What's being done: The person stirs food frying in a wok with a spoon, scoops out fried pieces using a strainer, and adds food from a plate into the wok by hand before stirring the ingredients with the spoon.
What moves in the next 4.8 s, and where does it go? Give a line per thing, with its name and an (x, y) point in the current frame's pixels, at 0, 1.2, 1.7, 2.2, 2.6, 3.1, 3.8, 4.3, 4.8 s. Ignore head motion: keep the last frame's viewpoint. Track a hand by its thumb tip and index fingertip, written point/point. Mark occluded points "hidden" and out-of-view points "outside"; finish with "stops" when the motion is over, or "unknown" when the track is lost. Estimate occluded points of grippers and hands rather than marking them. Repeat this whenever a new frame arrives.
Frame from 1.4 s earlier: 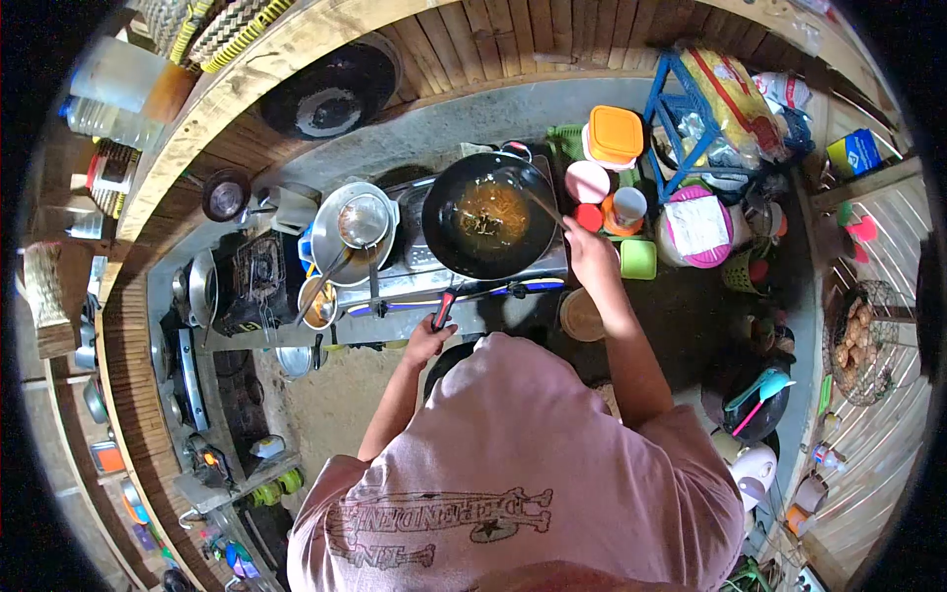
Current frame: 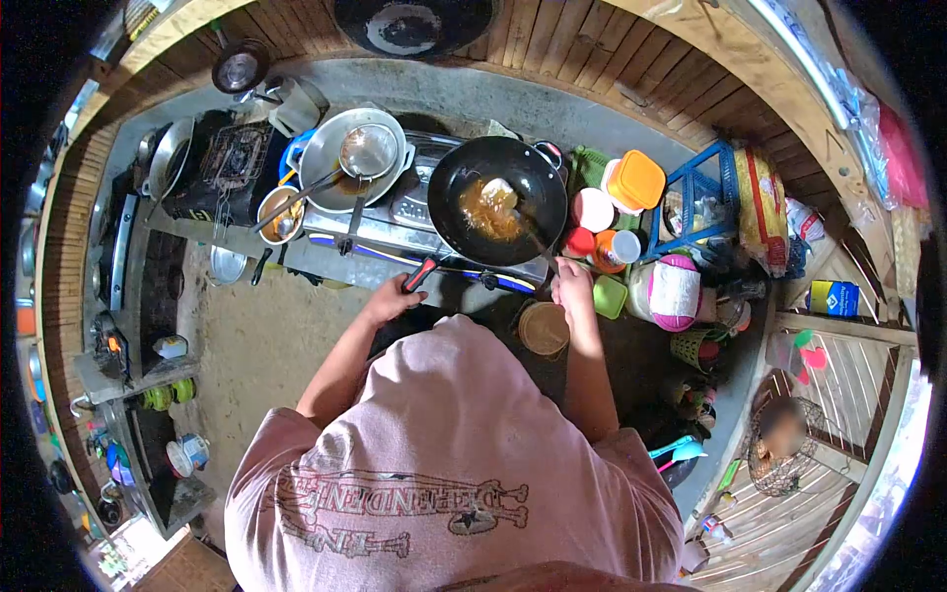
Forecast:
black wok with red handle: (497, 203) (493, 202) (482, 202) (479, 198) (482, 198) (478, 195) (483, 199) stops
metal cooking spoon with wooden handle: (528, 229) (499, 245) (484, 242) (471, 240) (464, 239) (461, 238) (482, 248) (529, 240) (480, 260)
left hand: (426, 292)/(413, 290) (423, 295)/(415, 288) (413, 291)/(410, 282) (407, 287)/(405, 281) (407, 290)/(412, 276) (400, 286)/(407, 270) stops
right hand: (561, 259)/(552, 259) (529, 281)/(525, 264) (515, 291)/(514, 273) (494, 287)/(497, 272) (478, 289)/(485, 272) (472, 292)/(482, 275) (484, 299)/(493, 288) (544, 283)/(544, 281) (499, 314)/(506, 299)

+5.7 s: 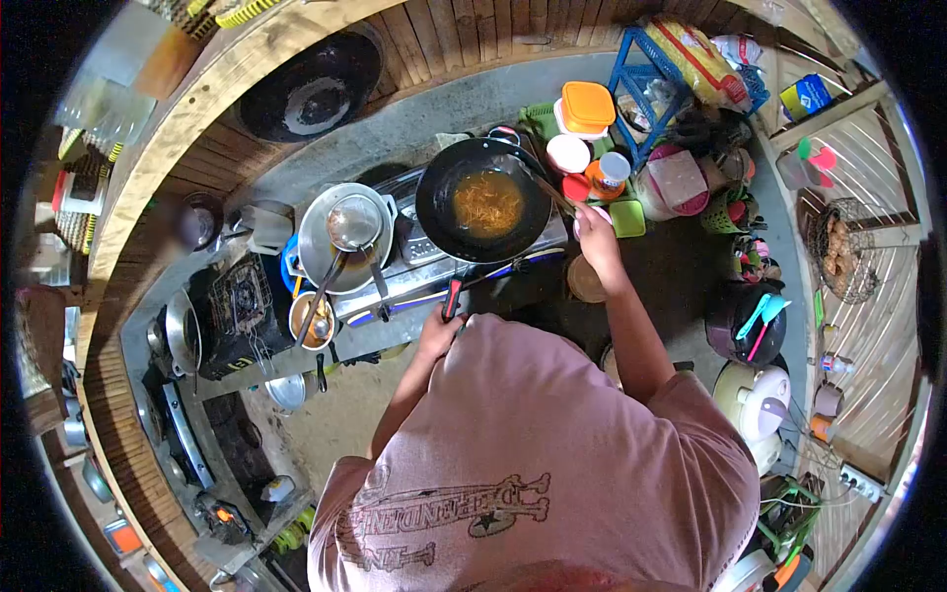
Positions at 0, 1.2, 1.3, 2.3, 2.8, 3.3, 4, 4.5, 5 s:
metal cooking spoon with wooden handle: (543, 184) (541, 178) (534, 193) (521, 179) (552, 219) (559, 200) (565, 217) (548, 225) (537, 230)
left hand: (464, 314)/(456, 309) (472, 308)/(462, 310) (474, 306)/(464, 306) (472, 305)/(462, 305) (469, 305)/(461, 305) (473, 306)/(461, 310) (460, 304)/(462, 310) (446, 318)/(451, 313) (374, 308)/(389, 299)
right hand: (580, 208)/(577, 200) (584, 195)/(578, 190) (577, 203)/(573, 200) (561, 195)/(556, 194) (604, 226)/(595, 219) (606, 215)/(595, 203) (607, 235)/(601, 229) (585, 260)/(582, 250) (557, 273)/(560, 261)

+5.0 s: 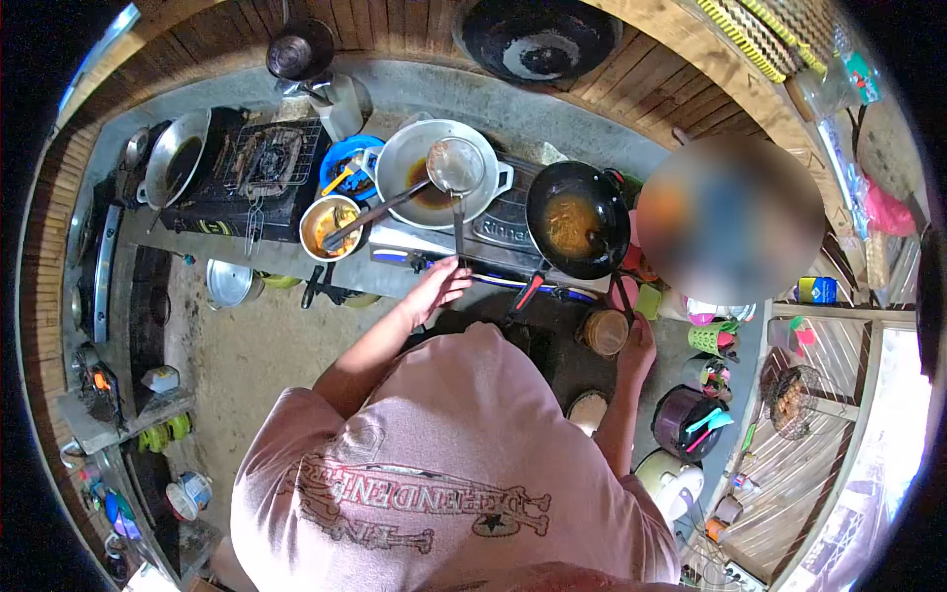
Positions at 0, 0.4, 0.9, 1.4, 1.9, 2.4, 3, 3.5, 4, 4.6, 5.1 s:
metal cooking spoon with wooden handle: (614, 275) (573, 226) (481, 199) (471, 206) stops
round metal mesh strainer: (454, 169) (457, 161) (394, 154) (424, 162) (536, 177) (615, 234) (581, 191) (600, 189) (587, 217) (576, 195) (597, 201)
left hand: (454, 257)/(461, 256) (450, 241)/(458, 246) (388, 250)/(396, 251) (406, 260)/(412, 263) (490, 280)/(492, 286) (519, 296)/(513, 284) (538, 299)/(528, 306) (535, 298)/(522, 305) stops
right hand: (635, 318)/(636, 310) (592, 292)/(578, 280) (500, 240)/(485, 243) (485, 240)/(478, 241) (496, 268)/(481, 274) (610, 307)/(602, 308) (638, 248)/(636, 247) (671, 234)/(669, 235) (664, 248)/(661, 245) (649, 236)/(643, 230) (666, 240)/(662, 234)

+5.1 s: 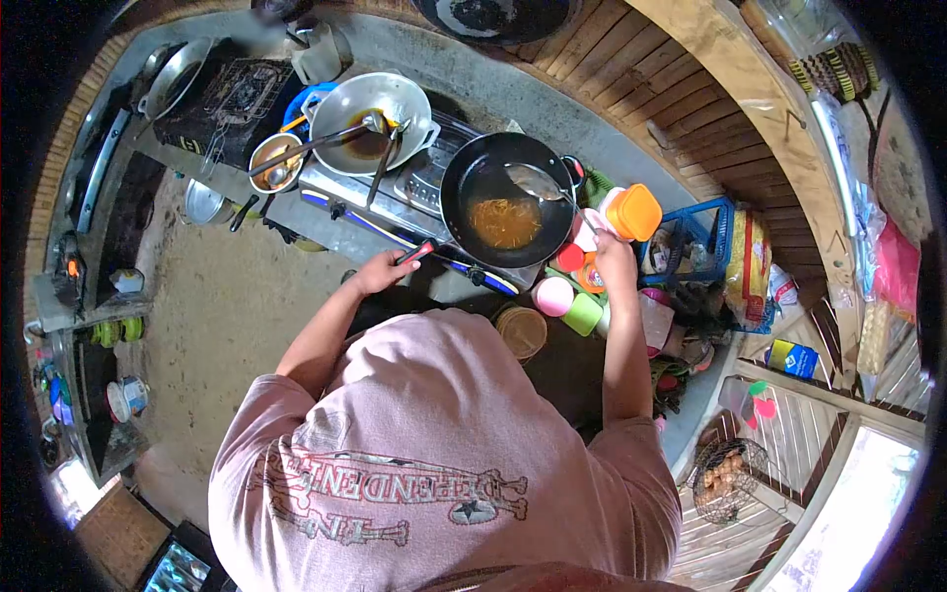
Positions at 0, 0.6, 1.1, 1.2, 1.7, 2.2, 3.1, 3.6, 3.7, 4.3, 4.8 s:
round metal mesh strainer: (536, 182) (527, 193) (514, 184) (527, 175) (531, 186) (515, 217) (546, 172) (546, 173) (539, 183) (478, 206) (552, 166)
right hand: (597, 237)/(596, 230) (607, 231)/(604, 225) (602, 209)/(598, 205) (607, 205)/(604, 202) (614, 204)/(612, 202) (603, 223)/(605, 225) (630, 196)/(629, 198) (620, 178)/(621, 181) (615, 180)/(616, 183) (557, 247)/(554, 250) (616, 233)/(614, 238)

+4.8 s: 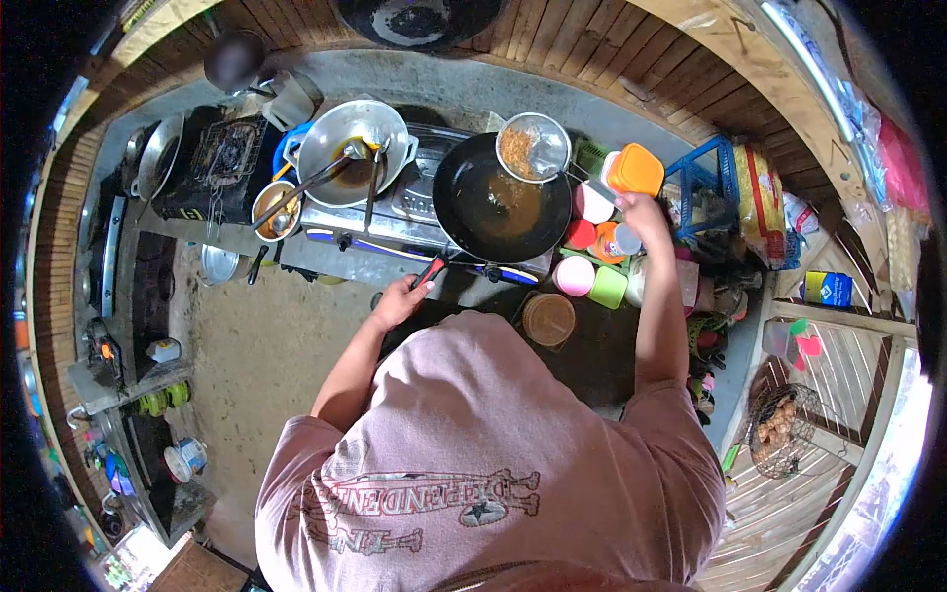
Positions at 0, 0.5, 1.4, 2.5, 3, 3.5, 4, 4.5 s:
round metal mesh strainer: (534, 148) (541, 162) (539, 161) (546, 166) (498, 221) (503, 165) (547, 177) (532, 205)
right hand: (615, 199)/(615, 204) (624, 204)/(625, 212) (622, 195)/(624, 200) (626, 164)/(628, 166) (590, 229)/(586, 226) (598, 208)/(594, 210) (633, 194)/(634, 196) (615, 200)/(616, 202)

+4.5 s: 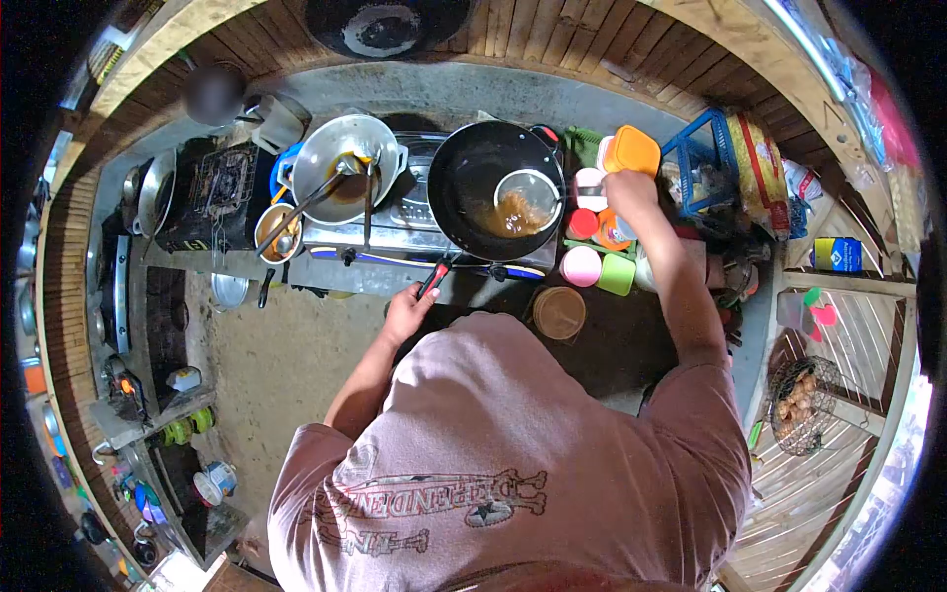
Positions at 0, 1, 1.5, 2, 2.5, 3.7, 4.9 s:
black wok with red handle: (496, 191) (503, 194) (502, 190) (493, 190) (482, 188) (474, 193) (488, 203)
round metal mesh strainer: (528, 201) (535, 147) (531, 182) (487, 211) (478, 210) (509, 166) (529, 174)
left hand: (436, 289)/(425, 298) (444, 289)/(439, 299) (449, 287)/(443, 298) (446, 299)/(439, 305) (450, 310)/(451, 301) (428, 300)/(436, 302) (386, 294)/(396, 289)
right hand: (611, 187)/(613, 188) (608, 219)/(605, 222) (570, 264)/(568, 256) (540, 288)/(543, 276) (519, 290)/(526, 278) (529, 274)/(528, 259) (537, 269)/(541, 261)

